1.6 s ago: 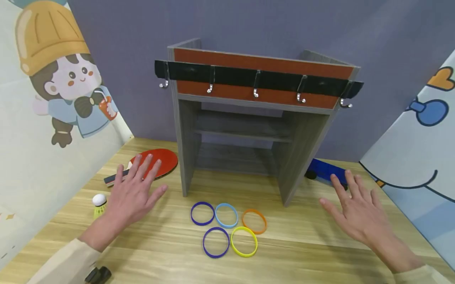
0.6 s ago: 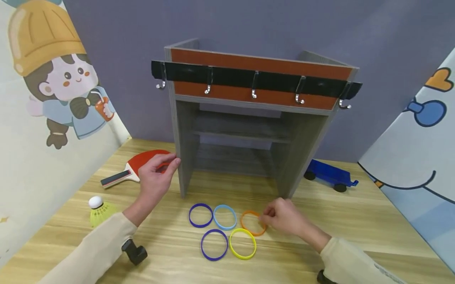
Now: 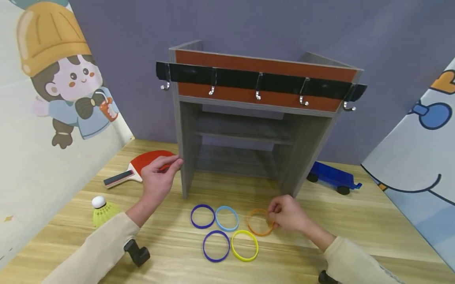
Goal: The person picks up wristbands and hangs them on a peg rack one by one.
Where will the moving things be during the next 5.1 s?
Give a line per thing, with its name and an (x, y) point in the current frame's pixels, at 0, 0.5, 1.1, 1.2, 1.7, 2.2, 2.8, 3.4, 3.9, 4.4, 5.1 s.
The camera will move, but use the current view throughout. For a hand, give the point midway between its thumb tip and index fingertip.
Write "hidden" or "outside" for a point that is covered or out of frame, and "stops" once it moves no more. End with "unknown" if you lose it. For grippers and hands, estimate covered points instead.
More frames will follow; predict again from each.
orange wristband: (261, 222) (254, 180) (233, 146) (226, 142) (192, 118) (172, 99) (177, 103) (169, 105) stops
right hand: (271, 218) (270, 188) (250, 153) (244, 149) (211, 125) (192, 110) (192, 113) (209, 130) (231, 184) (256, 225) (258, 241)

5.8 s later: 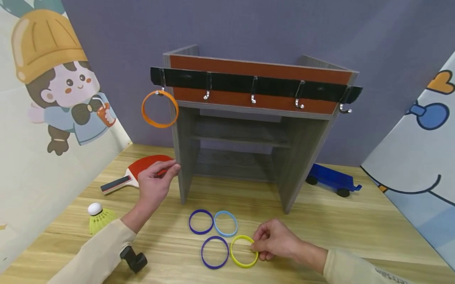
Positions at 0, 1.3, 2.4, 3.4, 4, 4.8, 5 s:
yellow wristband: (244, 251) (266, 232) (264, 180) (248, 138) (224, 116) (213, 111) (213, 112)
right hand: (254, 249) (283, 236) (280, 194) (263, 151) (241, 131) (228, 123) (227, 124)

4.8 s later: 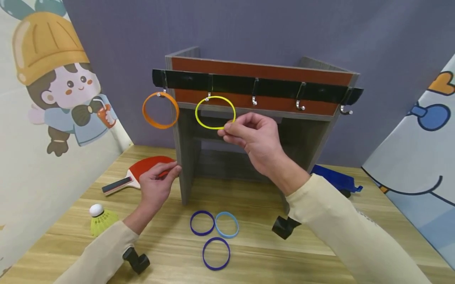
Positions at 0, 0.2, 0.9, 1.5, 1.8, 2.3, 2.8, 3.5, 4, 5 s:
light blue wristband: (227, 224) (227, 224) (227, 224) (227, 224) (227, 224) (228, 223) (229, 224) (234, 218) (235, 211) (246, 172)
right hand: (229, 125) (228, 126) (237, 164) (240, 212) (237, 217) (237, 222) (239, 224) (244, 217) (249, 212) (267, 173)

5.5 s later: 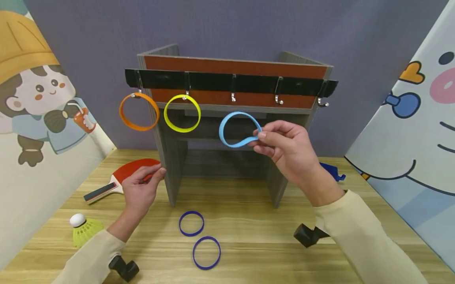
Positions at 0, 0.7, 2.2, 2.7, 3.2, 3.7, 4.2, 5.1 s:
light blue wristband: (240, 129) (236, 109) (233, 117) stops
dark blue wristband: (206, 252) (206, 252) (206, 252) (206, 252) (207, 252) (207, 253) (213, 253) (233, 232)
right hand: (263, 134) (257, 121) (223, 224) (221, 248) (218, 247) (218, 249) (227, 248) (250, 229)

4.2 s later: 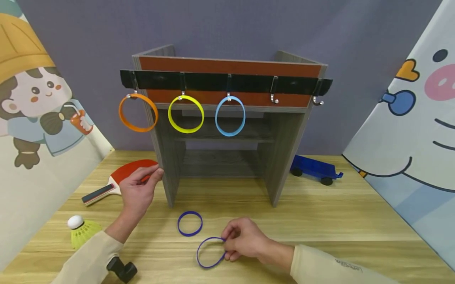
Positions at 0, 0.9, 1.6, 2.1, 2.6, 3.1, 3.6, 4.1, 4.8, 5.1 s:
dark blue wristband: (211, 252) (231, 231) (251, 176) (271, 133) (280, 112) (274, 119) (270, 117) stops
right hand: (225, 248) (248, 228) (272, 179) (293, 142) (299, 126) (288, 134) (263, 166) (229, 220) (206, 229) (201, 224)

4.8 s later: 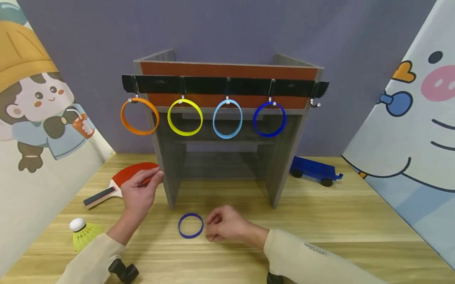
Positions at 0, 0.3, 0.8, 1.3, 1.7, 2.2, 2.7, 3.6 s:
dark blue wristband: (191, 226) (191, 225) (190, 225) (192, 229) (202, 233) (220, 233) (248, 205) (319, 122)
right hand: (206, 231) (201, 226) (199, 226) (205, 227) (216, 233) (235, 232) (267, 212) (338, 138)

